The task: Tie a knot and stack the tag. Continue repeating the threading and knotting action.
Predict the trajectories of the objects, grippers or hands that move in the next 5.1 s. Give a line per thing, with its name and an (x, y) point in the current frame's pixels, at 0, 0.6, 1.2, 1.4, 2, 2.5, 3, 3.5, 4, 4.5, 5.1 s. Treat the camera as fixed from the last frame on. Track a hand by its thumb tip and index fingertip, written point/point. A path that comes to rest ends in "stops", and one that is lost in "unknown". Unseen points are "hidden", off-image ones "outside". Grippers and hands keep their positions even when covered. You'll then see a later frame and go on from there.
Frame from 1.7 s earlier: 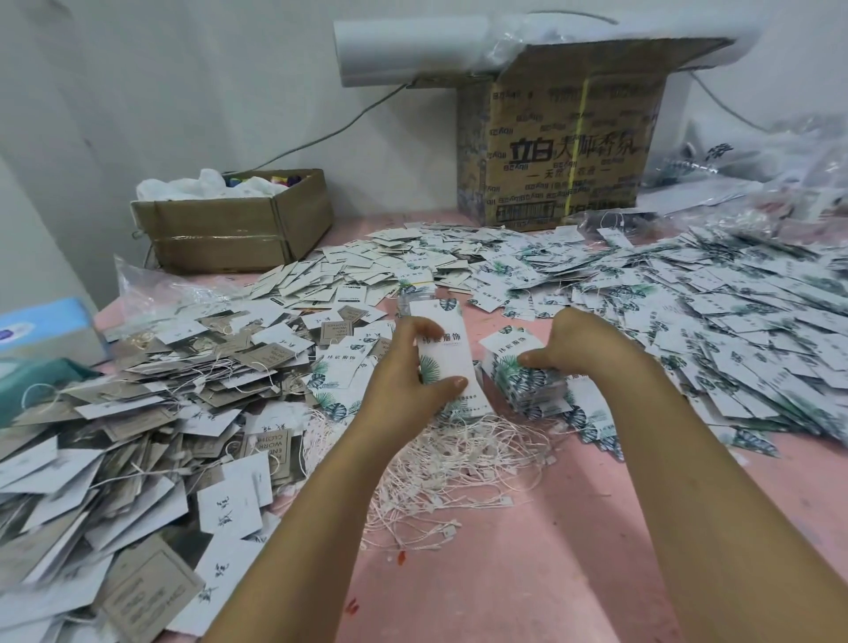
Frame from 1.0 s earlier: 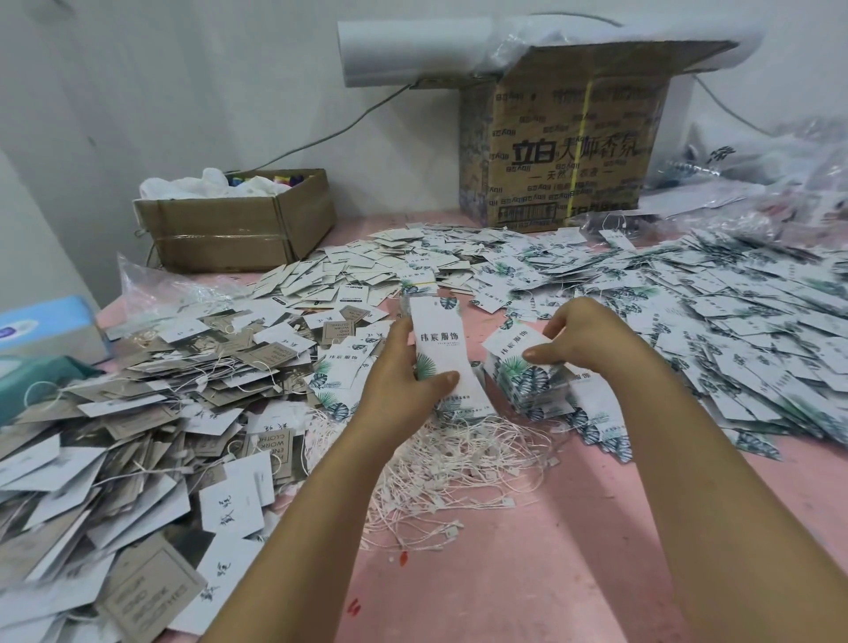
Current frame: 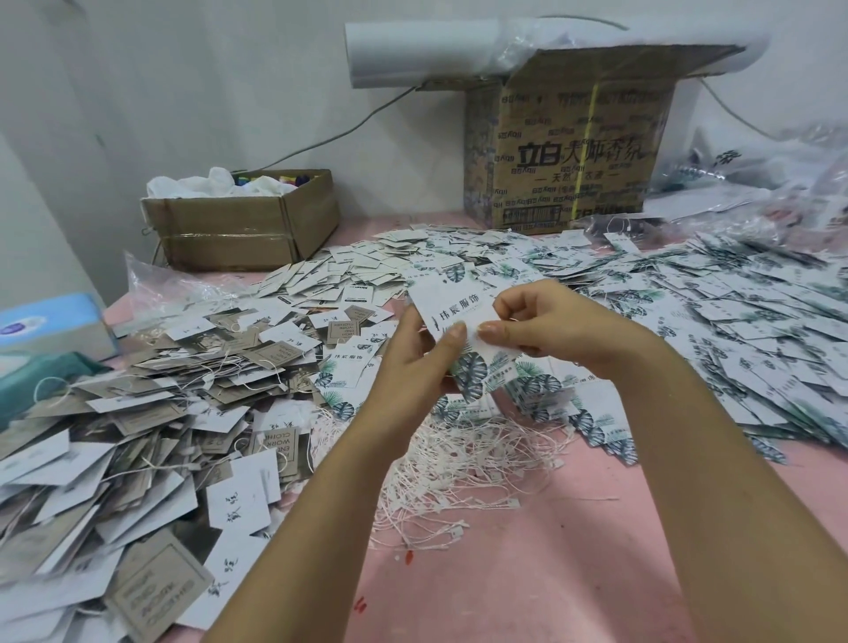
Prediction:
white leaf-print tag: (466, 331) (457, 338) (467, 346) (468, 347) (460, 348) (422, 353) (418, 363) (441, 389) stops
white tag string: hidden (487, 274) (463, 282) (462, 284) (444, 289) (443, 301) (461, 318) (460, 305) (460, 307) stops
left hand: (464, 324)/(465, 310) (430, 305)/(445, 320) (444, 302)/(458, 319) (449, 301)/(479, 297) (447, 303)/(450, 301) (390, 302)/(405, 305) (396, 319)/(402, 311) (457, 320)/(456, 307) (453, 311)/(457, 306) (458, 301)/(463, 307) (460, 297)/(466, 304)
right hand: (474, 332)/(505, 336) (493, 271)/(490, 271) (461, 277)/(459, 281) (462, 277)/(458, 283) (447, 288)/(443, 295) (466, 300)/(481, 315) (539, 288)/(521, 305) (474, 296)/(475, 297) (480, 288)/(465, 280) (461, 288)/(461, 295) (454, 291)/(454, 292)

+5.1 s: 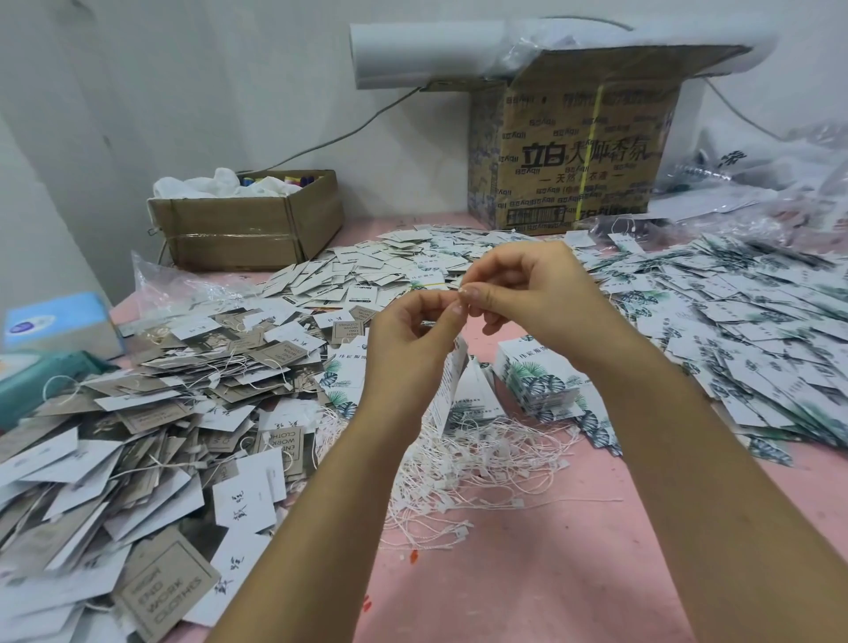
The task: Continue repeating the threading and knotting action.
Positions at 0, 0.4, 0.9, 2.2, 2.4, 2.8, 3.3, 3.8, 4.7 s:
white leaf-print tag: (448, 387) (445, 389) (467, 417) (460, 334) (446, 329) (449, 332) (560, 321) (599, 388) (607, 403)
white tag string: (462, 312) (461, 316) (469, 335) hidden hidden hidden hidden hidden hidden
white tag string: hidden hidden hidden hidden hidden hidden hidden (528, 464) (466, 348)
left hand: (465, 297)/(471, 304) (466, 298)/(466, 302) (469, 299)/(451, 309) (454, 335)/(426, 281) (439, 319)/(406, 278) (443, 316)/(411, 282) (489, 422)/(486, 414) (533, 465)/(516, 417) (454, 330)/(451, 338)
right hand: (459, 291)/(459, 292) (457, 290)/(460, 295) (447, 279)/(454, 297) (481, 336)/(477, 318) (475, 326)/(463, 322) (467, 336)/(458, 317) (599, 321)/(594, 322) (591, 348)/(589, 352) (473, 348)/(478, 357)

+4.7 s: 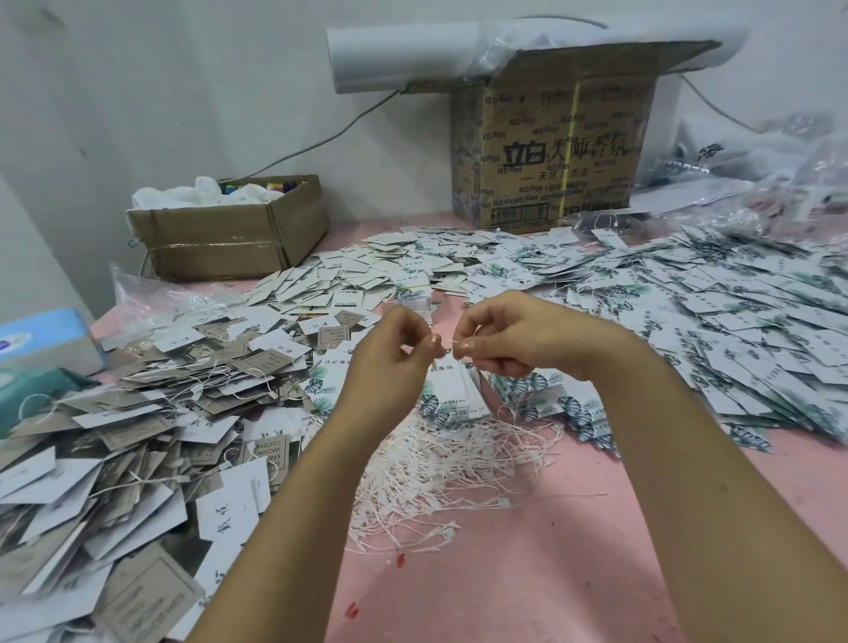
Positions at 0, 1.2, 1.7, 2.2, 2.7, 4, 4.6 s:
white leaf-print tag: (445, 387) (445, 387) (439, 380) (425, 367) (422, 306) hidden hidden
white leaf-print tag: (522, 374) (522, 374) (518, 361) (529, 339) (455, 319) (441, 348) (441, 356)
white tag string: (447, 350) (536, 278) hidden hidden hidden (443, 294) (447, 311)
left hand: (434, 332)/(431, 341) (460, 394)/(451, 421) (441, 383)/(442, 395) (411, 379)/(412, 368) (456, 359)/(424, 302) (439, 308)/(443, 305) (443, 322)/(448, 305)
right hand: (454, 350)/(458, 358) (533, 266)/(535, 288) (514, 365)/(562, 360) (537, 336)/(565, 339) (457, 319)/(492, 339) (444, 294)/(441, 297) (452, 316)/(445, 326)

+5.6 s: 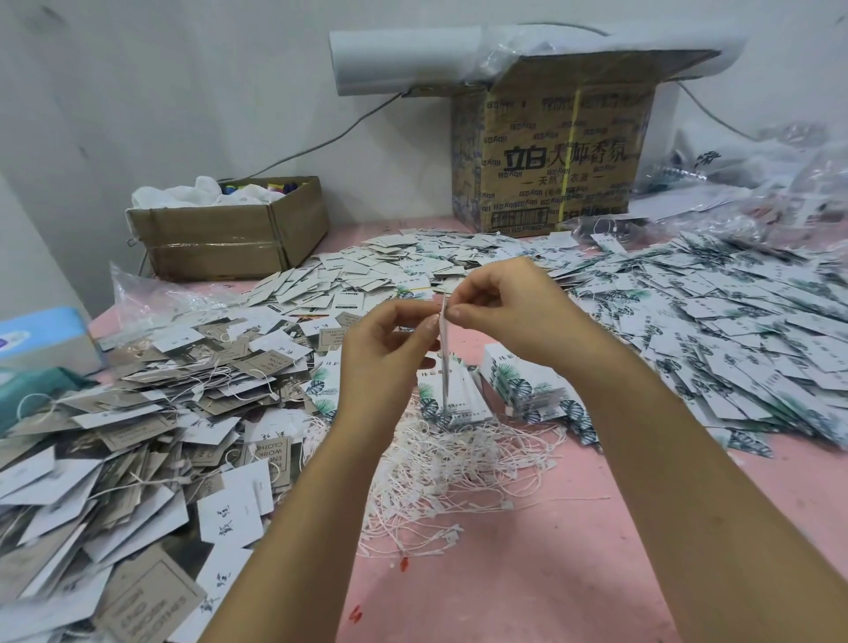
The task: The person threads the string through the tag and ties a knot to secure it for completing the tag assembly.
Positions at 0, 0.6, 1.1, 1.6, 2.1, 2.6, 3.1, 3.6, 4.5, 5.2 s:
white leaf-print tag: (444, 355) (413, 353) (402, 383) (424, 396) (424, 396) (431, 394) (433, 400) (443, 401) (466, 362) (431, 349)
white tag string: (444, 306) (443, 311) (452, 318) (446, 306) (446, 301) (450, 303) (438, 312) (445, 313) (478, 276) hidden
left hand: (439, 318)/(443, 310) (382, 301)/(388, 301) (384, 304)/(387, 291) (426, 300)/(423, 272) (436, 296)/(429, 266) (445, 299)/(435, 266) (454, 296)/(427, 272) (453, 282)/(441, 272) (486, 352)/(485, 317) (431, 296)/(403, 286)
right hand: (440, 312)/(441, 317) (467, 311)/(479, 326) (512, 285)/(509, 282) (455, 284)/(453, 291) (447, 286)/(445, 299) (445, 290)/(448, 303) (436, 293)/(430, 307) (444, 278)/(441, 293) (491, 230)/(492, 235) (435, 301)/(429, 305)

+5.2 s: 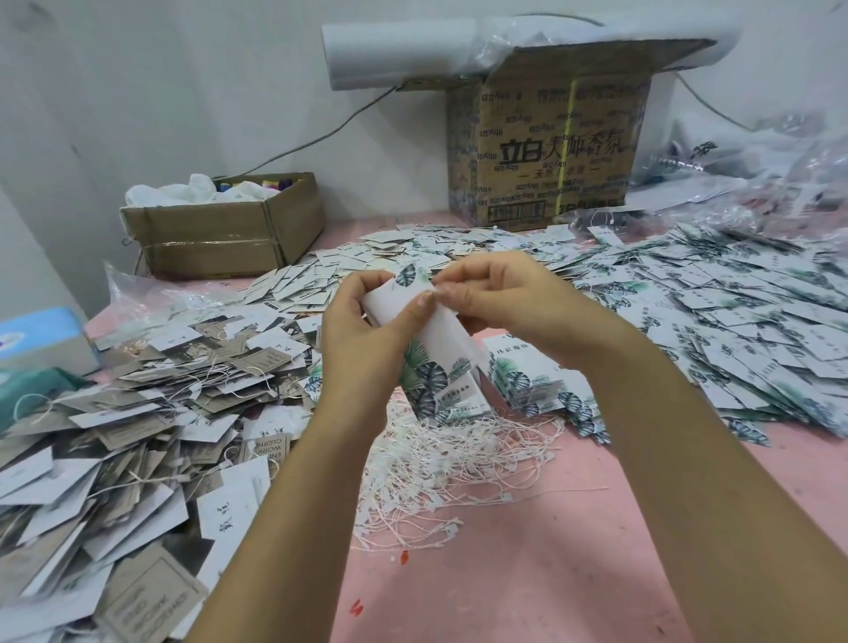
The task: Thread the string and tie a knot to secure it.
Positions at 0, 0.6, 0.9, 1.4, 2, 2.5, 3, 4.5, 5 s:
white leaf-print tag: (427, 342) (444, 344) (513, 313) (582, 365) (585, 386) stops
white tag string: hidden hidden hidden (529, 496) (522, 497) (505, 490) (468, 361) hidden hidden
left hand: (427, 289)/(398, 280) (435, 292)/(419, 276) (476, 369)/(466, 356) (507, 501)/(514, 483) (499, 486)/(503, 487) (475, 455)/(476, 472) (468, 350)/(469, 359) (415, 367)/(404, 372) (426, 386)/(416, 409)
right hand: (431, 294)/(425, 299) (434, 321)/(434, 326) (512, 297)/(517, 312) (588, 338)/(578, 342) (565, 323)/(546, 313) (529, 322)/(510, 310) (458, 350)/(462, 355) (486, 326)/(506, 325) (508, 370)/(546, 358)

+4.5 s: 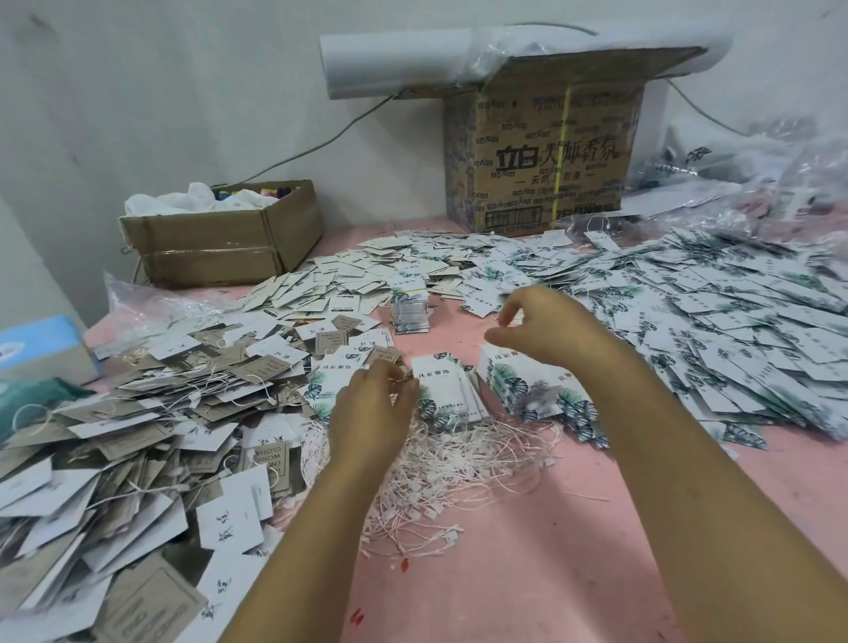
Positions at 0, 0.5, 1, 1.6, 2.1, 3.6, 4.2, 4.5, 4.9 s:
white leaf-print tag: (439, 384) (438, 384) (431, 371) (439, 339) (423, 334) hidden hidden hidden hidden
white leaf-print tag: (518, 366) (512, 363) (513, 357) (476, 323) (457, 347) (443, 368) (431, 359) (425, 364) (403, 371)
white tag string: hidden hidden hidden hidden hidden (439, 317) (434, 313) (421, 322) (424, 322)
left hand: (414, 374)/(403, 379) (425, 392)/(415, 415) (413, 382)/(411, 407) (430, 363)/(429, 385) (435, 343)/(445, 357) (420, 323)/(440, 312) (419, 323)/(435, 315) (419, 332)/(422, 332) (368, 319)/(379, 321)
right hand: (484, 332)/(504, 332) (507, 376)/(544, 364) (514, 360)/(550, 350) (479, 320)/(517, 331) (454, 335)/(476, 363) (445, 316)/(441, 324) (436, 318)/(436, 325) (423, 331)/(427, 337) (464, 315)/(467, 333)

